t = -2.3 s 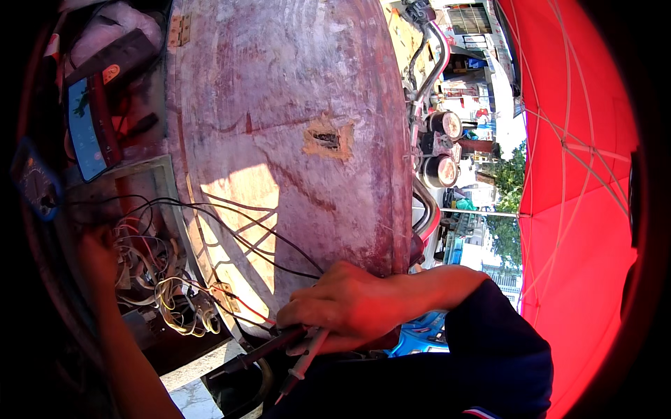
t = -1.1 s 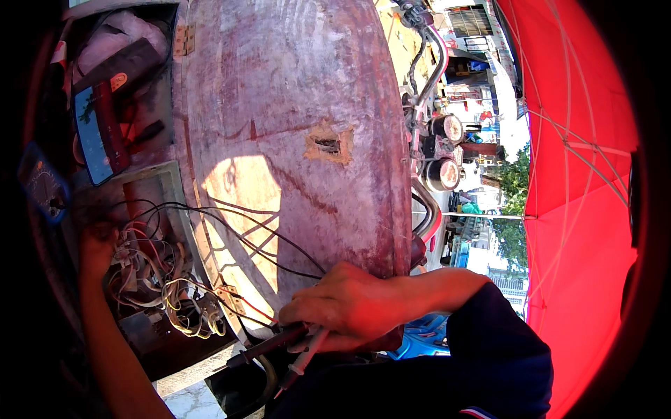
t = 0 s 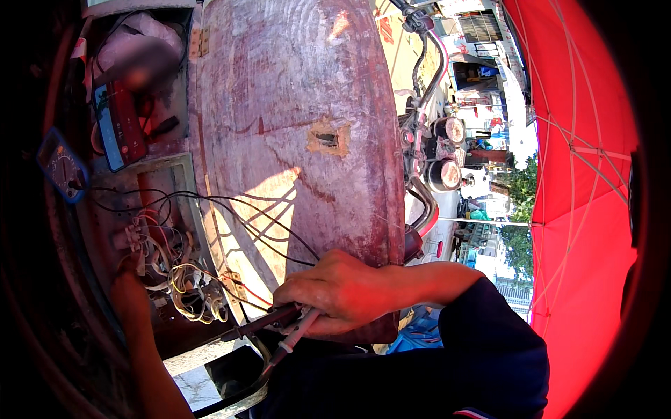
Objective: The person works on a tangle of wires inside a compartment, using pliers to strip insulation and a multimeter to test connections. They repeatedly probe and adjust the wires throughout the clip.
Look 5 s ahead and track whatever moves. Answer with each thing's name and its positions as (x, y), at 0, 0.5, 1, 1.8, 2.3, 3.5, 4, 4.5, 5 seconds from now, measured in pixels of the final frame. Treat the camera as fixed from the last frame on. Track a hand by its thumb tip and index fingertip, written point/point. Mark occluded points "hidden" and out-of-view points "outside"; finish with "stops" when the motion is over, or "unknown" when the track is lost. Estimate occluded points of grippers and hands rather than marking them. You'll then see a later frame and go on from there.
pair of multimeter test probes: (283, 324) (284, 324) (291, 327) (288, 326) (284, 311) (282, 313) (277, 309) stops
left hand: (131, 272)/(133, 257) (130, 279)/(131, 261) (117, 265)/(117, 261) (122, 269)/(123, 270) (142, 289)/(134, 277) (201, 313)/(196, 314) (206, 327)/(201, 321) (199, 335)/(202, 328) (205, 335)/(206, 329)
right hand: (304, 331)/(285, 299) (304, 330)/(284, 300) (307, 334)/(287, 302) (305, 333)/(287, 302) (301, 320)/(290, 287) (301, 320)/(295, 290) (301, 318)/(293, 284) stops

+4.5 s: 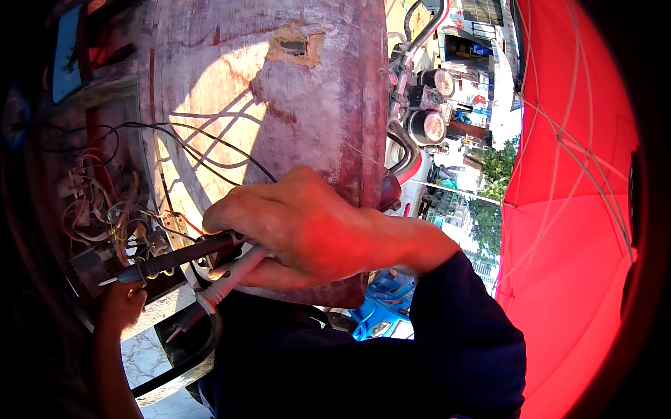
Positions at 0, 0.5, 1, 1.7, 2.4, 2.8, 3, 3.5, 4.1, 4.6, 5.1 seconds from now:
left hand: (146, 292)/(150, 283) (153, 292)/(153, 284) (161, 301)/(158, 304) (158, 311)/(157, 308) (149, 305)/(147, 307) (142, 297)/(141, 290) (144, 282)/(138, 280) (132, 251)/(124, 229) (125, 250)/(122, 232) (120, 247)/(120, 253) (121, 252)/(122, 257)

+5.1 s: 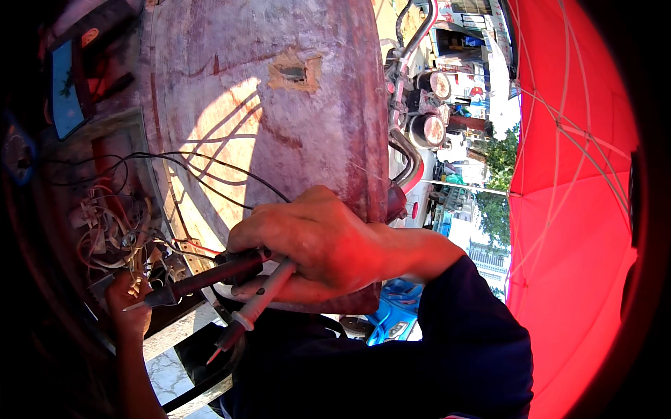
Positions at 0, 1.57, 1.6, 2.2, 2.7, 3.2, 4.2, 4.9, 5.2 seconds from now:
pair of multimeter test probes: (236, 284) (240, 275) (240, 276) (235, 274) (235, 257) (231, 265) (229, 254) (233, 242) (236, 240)
tangle of coloured wires with connectors: (120, 241) (118, 238) (118, 238) (122, 240) (124, 238) (135, 247) stops
left hand: (141, 276)/(142, 281) (148, 266)/(156, 263) (149, 267)/(158, 265) (173, 284)/(176, 282) (165, 268)/(169, 272) (125, 240)/(125, 232) (122, 229)/(124, 231) (118, 233)/(125, 236) (114, 222)/(120, 234)
right hand: (261, 287)/(248, 246) (257, 290)/(246, 245) (257, 290)/(246, 245) (255, 286)/(240, 239) (256, 270)/(251, 224) (254, 275)/(241, 226) (252, 269)/(244, 220) (257, 261)/(248, 211) (263, 259)/(257, 214)

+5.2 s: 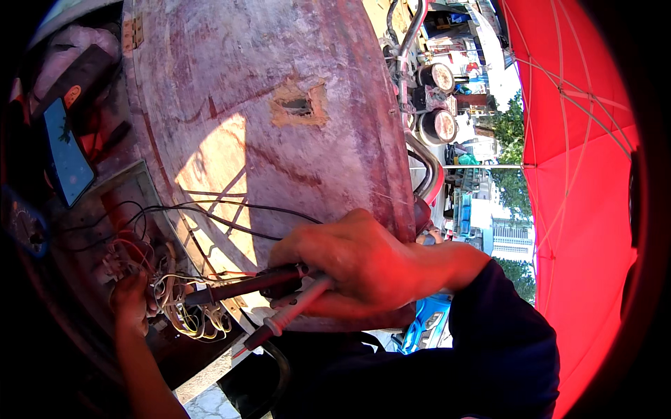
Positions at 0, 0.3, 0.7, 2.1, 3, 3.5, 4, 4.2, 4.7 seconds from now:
pair of multimeter test probes: (273, 293) (274, 296) (273, 298) (283, 315) (260, 291) (238, 287) (144, 299) (131, 299) (107, 190)
tangle of coloured wires with connectors: (164, 288) (164, 288) (164, 288) (159, 286) (157, 287) (154, 291) (137, 320) (140, 319) (155, 301)
left hand: (140, 271)/(148, 281) (141, 271)/(147, 283) (152, 277)/(156, 288) (161, 280)/(158, 280) (165, 287)/(159, 284) (136, 304)/(137, 300) (148, 325)/(147, 284) (129, 316)/(129, 286) (113, 335)/(127, 314)
right hand: (301, 306)/(289, 266) (298, 308)/(287, 267) (297, 309)/(278, 266) (301, 327)/(287, 287) (292, 296)/(269, 259) (279, 298)/(260, 254) (181, 330)/(171, 292) (164, 326)/(157, 291) (107, 206)/(124, 211)

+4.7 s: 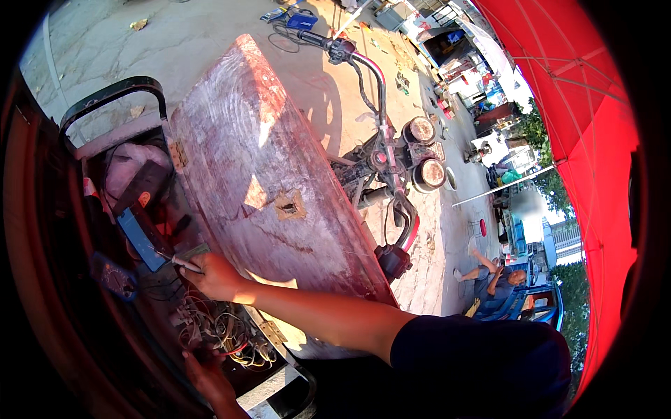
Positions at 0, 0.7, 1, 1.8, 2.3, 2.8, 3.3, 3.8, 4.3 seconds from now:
pair of multimeter test probes: (182, 263) (159, 287) (211, 264) (244, 311) (206, 295) stops
tangle of coloured wires with connectors: (216, 327) (216, 327) (219, 326) (227, 315) (233, 306) (225, 301) (217, 296) (216, 299) (212, 300)
left hand: (184, 353)/(196, 342) (189, 352)/(199, 353) (217, 351)/(215, 357) (208, 299)/(206, 302) (200, 322)/(203, 320) (201, 322)/(204, 322) (200, 324)/(201, 320) (205, 325)/(201, 320) (206, 321)/(201, 320)
right hand: (184, 272)/(195, 276) (182, 285)/(180, 279) (213, 271)/(219, 270) (242, 316)/(244, 318) (211, 305)/(210, 307) (201, 307)/(198, 302) (203, 305)/(201, 307) (204, 309)/(207, 317) (205, 311)/(211, 317)

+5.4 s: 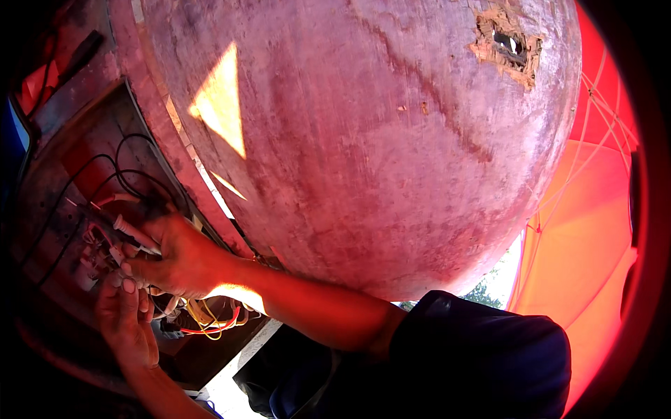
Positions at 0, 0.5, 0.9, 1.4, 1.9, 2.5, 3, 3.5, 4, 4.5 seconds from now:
pair of multimeter test probes: (124, 231) (128, 228) (130, 227) (134, 226) (131, 229) (128, 227) (130, 228) (162, 275) (207, 302) (195, 299)
tangle of coloured wires with connectors: (168, 295) (168, 296) (170, 295) (171, 295) (171, 299) (169, 298) (172, 300) (161, 278) (157, 272) (153, 271)
left hand: (130, 282)/(127, 269) (128, 280)/(132, 268) (121, 283)/(130, 278) (121, 285)/(128, 264) (131, 282)/(130, 270) (124, 286)/(123, 265) (136, 292)/(128, 266) stops
right hand: (130, 266)/(135, 267) (126, 272)/(132, 274) (121, 266)/(133, 277) (120, 261)/(133, 278) (122, 268)/(131, 278) (127, 257)/(127, 269) (127, 255)/(127, 263) (185, 295)/(177, 274) (225, 314)/(215, 302) (213, 311)/(205, 299)

